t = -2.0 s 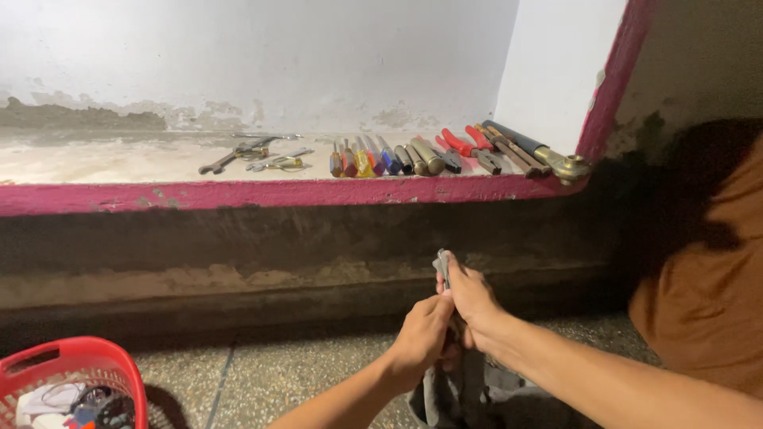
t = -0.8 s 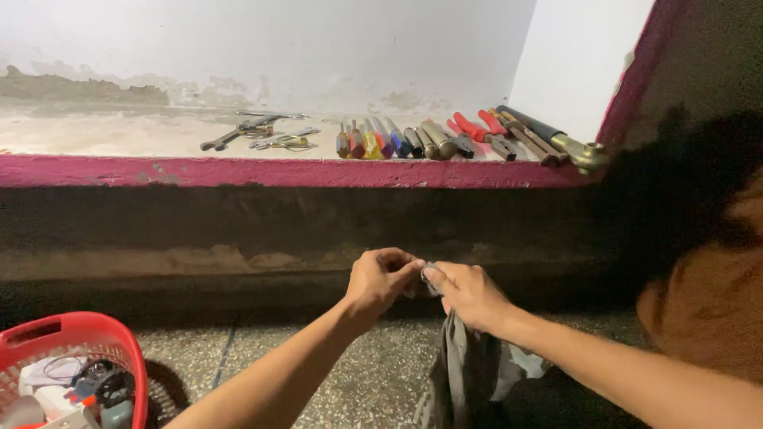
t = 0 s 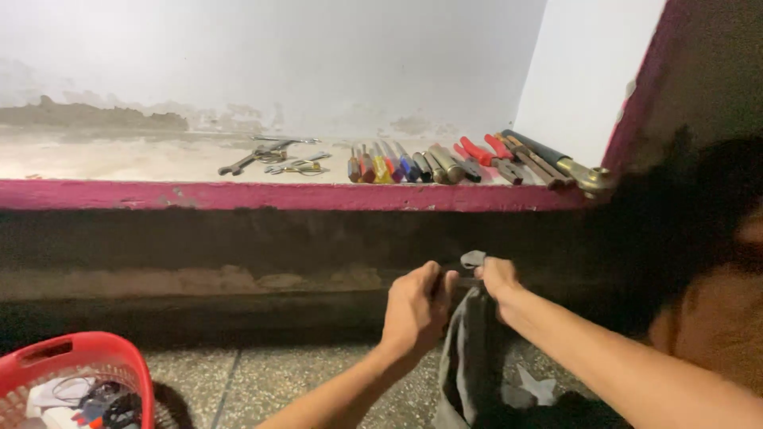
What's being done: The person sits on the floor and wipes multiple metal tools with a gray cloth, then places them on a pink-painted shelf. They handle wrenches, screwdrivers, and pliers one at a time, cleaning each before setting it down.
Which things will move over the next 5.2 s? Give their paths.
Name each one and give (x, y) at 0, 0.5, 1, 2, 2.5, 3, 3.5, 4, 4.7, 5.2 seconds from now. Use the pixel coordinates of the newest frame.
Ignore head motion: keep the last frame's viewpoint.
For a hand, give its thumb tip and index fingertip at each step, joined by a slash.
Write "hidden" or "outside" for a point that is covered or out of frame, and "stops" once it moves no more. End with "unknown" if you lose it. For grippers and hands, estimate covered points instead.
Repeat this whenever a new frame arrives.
gray cloth: (475, 352) (476, 354) (452, 286) (594, 398) outside outside outside outside (480, 399) (464, 399)
silver open-end wrench: (463, 279) (427, 284) (360, 235) (304, 150) stops
gray steel wrench: hidden hidden hidden hidden outside hidden hidden hidden (442, 360) hidden
left hand: (449, 267)/(431, 283) (397, 267)/(403, 283) (323, 217)/(332, 238) (390, 284)/(377, 302) outside outside outside (451, 395)/(447, 399) (444, 349)/(442, 351) (441, 358)/(440, 366)
right hand: (483, 255)/(478, 270) (464, 275)/(470, 280) (446, 238)/(442, 245) (616, 328)/(614, 322) (506, 408)/(492, 390) (494, 422)/(485, 395) (487, 421)/(483, 406) (484, 344)/(491, 356) (461, 332)/(466, 330) (458, 367)/(453, 353)

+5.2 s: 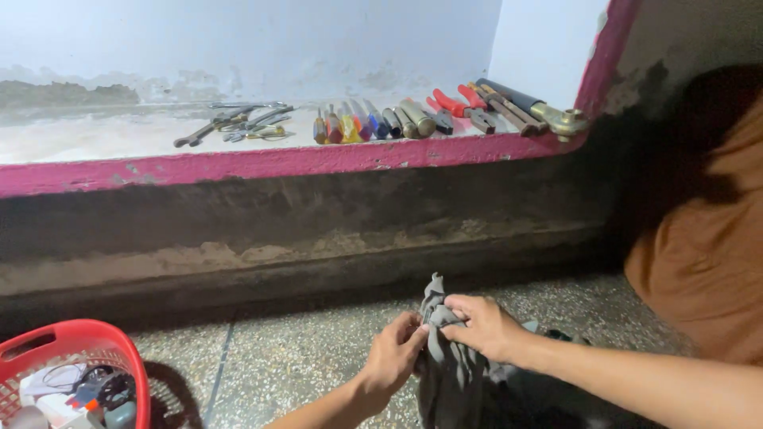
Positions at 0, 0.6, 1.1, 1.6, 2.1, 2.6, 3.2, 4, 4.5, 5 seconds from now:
gray cloth: (451, 363) (453, 373) (456, 344) (461, 343) (455, 344) (438, 336) (440, 367) (463, 376) (466, 374) (448, 379)
gray steel wrench: hidden hidden hidden hidden (400, 289) (401, 270) (403, 291) (406, 317) (412, 313) hidden
left hand: (425, 325)/(425, 333) (438, 338)/(436, 335) (440, 306)/(437, 327) (435, 312)/(431, 326) (392, 305)/(388, 302) (403, 296)/(400, 301) (418, 326)/(416, 334) (402, 297)/(411, 322) (399, 309)/(406, 331) (403, 298)/(413, 317)
right hand: (443, 333)/(438, 319) (449, 302)/(439, 310) (431, 250)/(422, 253) (446, 245)/(443, 265) (434, 266)/(430, 272) (444, 249)/(425, 264) (410, 277)/(412, 279) (437, 313)/(408, 298) (465, 305)/(456, 294) (418, 311)/(409, 291)

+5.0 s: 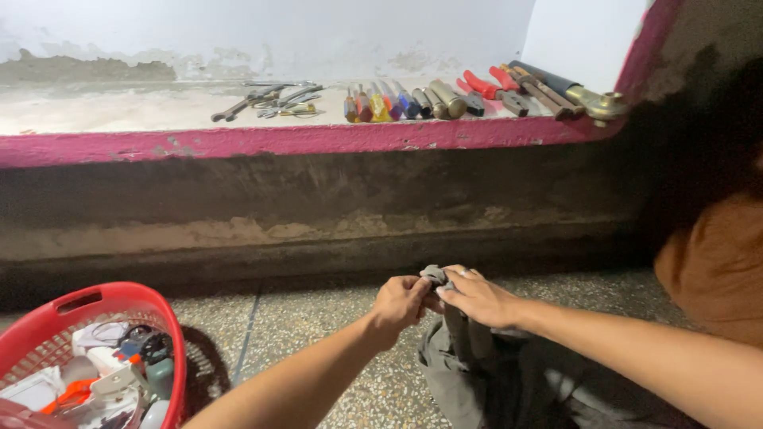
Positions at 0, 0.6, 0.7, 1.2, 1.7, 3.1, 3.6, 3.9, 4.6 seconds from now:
gray cloth: (471, 357) (479, 350) (482, 348) (491, 324) (492, 317) (499, 331) stops
gray steel wrench: hidden hidden hidden (443, 260) (449, 254) (395, 197) (338, 115) (289, 99) (283, 85)
left hand: (428, 278)/(438, 296) (453, 270)/(451, 288) (458, 274)/(451, 289) (435, 246)/(437, 271) (447, 255)/(435, 257) (378, 175)/(374, 197) (287, 86)/(310, 104) (240, 73)/(271, 87) (357, 185)/(347, 198)
right hand: (443, 291)/(434, 271) (462, 243)/(472, 267) (470, 232)/(476, 260) (467, 236)/(474, 251) (477, 228)/(469, 251) (456, 206)/(459, 188) (384, 118)/(383, 93) (368, 122)/(366, 124) (470, 283)/(465, 278)

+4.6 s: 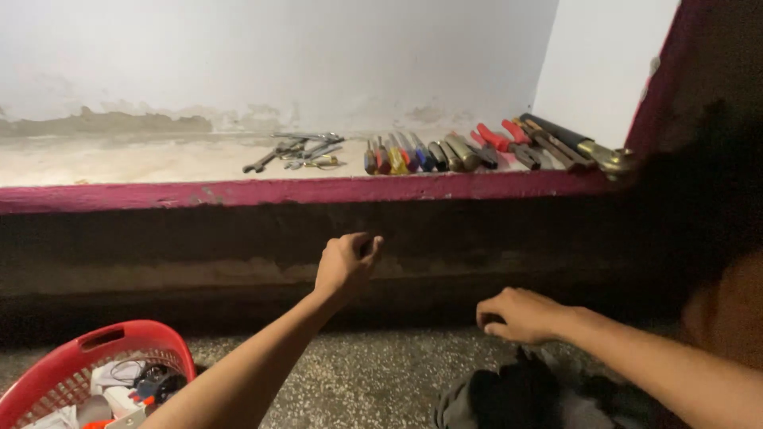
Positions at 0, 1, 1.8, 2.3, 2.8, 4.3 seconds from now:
gray cloth: (507, 399) outside outside outside outside (498, 392)
small silver wrench: hidden outside outside outside (442, 405) (453, 322)
left hand: (379, 237)/(369, 248) outside outside outside (432, 423)/(436, 411) (450, 317)/(454, 332)
right hand: (488, 335)/(484, 328) outside/(565, 427) (537, 391)/(552, 360) (535, 378)/(536, 375) outside/(542, 411) (479, 299)/(473, 294)

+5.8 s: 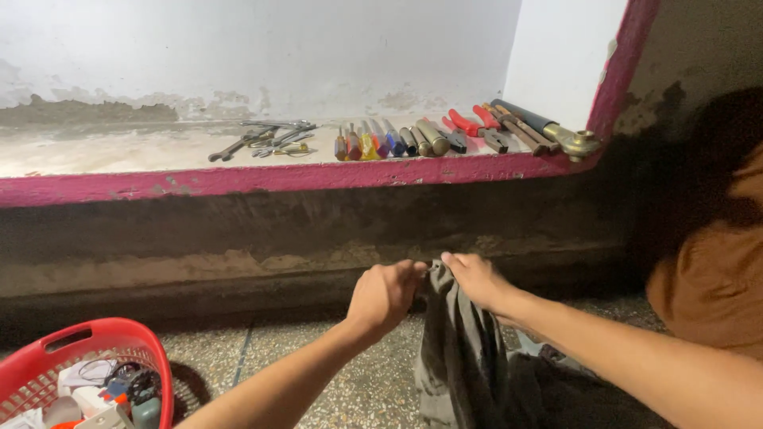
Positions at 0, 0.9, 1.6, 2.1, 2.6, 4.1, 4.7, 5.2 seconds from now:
gray cloth: (463, 352) (460, 362) (443, 353) (442, 345) (437, 339) (454, 343) (454, 359) (492, 373)
small silver wrench: (427, 269) hidden (393, 235) (382, 229) (401, 231) hidden (449, 267) (431, 237)
left hand: (428, 271)/(416, 279) (443, 275)/(428, 280) (406, 234)/(406, 251) (390, 215)/(400, 228) (407, 243)/(418, 242) (443, 242)/(436, 247) (446, 277)/(434, 285) (429, 241)/(419, 247)
right hand: (446, 256)/(446, 271) (444, 260)/(432, 272) (418, 245)/(411, 253) (418, 248)/(422, 260) (419, 235)/(414, 215) (443, 220)/(450, 222) (446, 233)/(454, 245) (483, 284)/(493, 285)

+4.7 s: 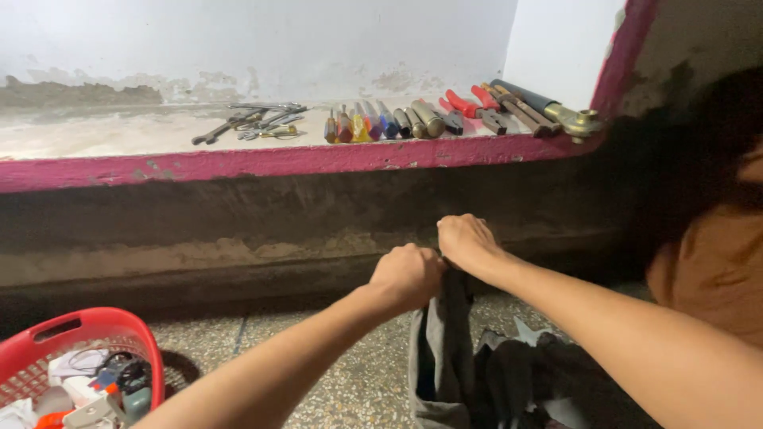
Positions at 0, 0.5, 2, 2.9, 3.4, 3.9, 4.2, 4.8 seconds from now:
gray cloth: (447, 352) (485, 366) hidden hidden hidden hidden hidden hidden
small silver wrench: (442, 259) (424, 228) (279, 139) (286, 142) (286, 142) (292, 137) (262, 137) (239, 125)
dark long wrench: (219, 130) (219, 130) (219, 130) (219, 130) (219, 130) (201, 132) (190, 134) (167, 137)
left hand: (438, 269)/(427, 277) (420, 232)/(411, 238) (252, 143)/(244, 126) (269, 179)/(260, 138) (270, 162)/(257, 132) (300, 144)/(299, 130) (250, 142)/(253, 129) (222, 119)/(215, 121)
right hand: (439, 224)/(448, 236) (477, 275)/(487, 276) (312, 184)/(315, 174) (283, 148)/(280, 131) (293, 157)/(292, 156) (281, 187)/(286, 184) (265, 149)/(269, 151) (264, 143)/(267, 142)

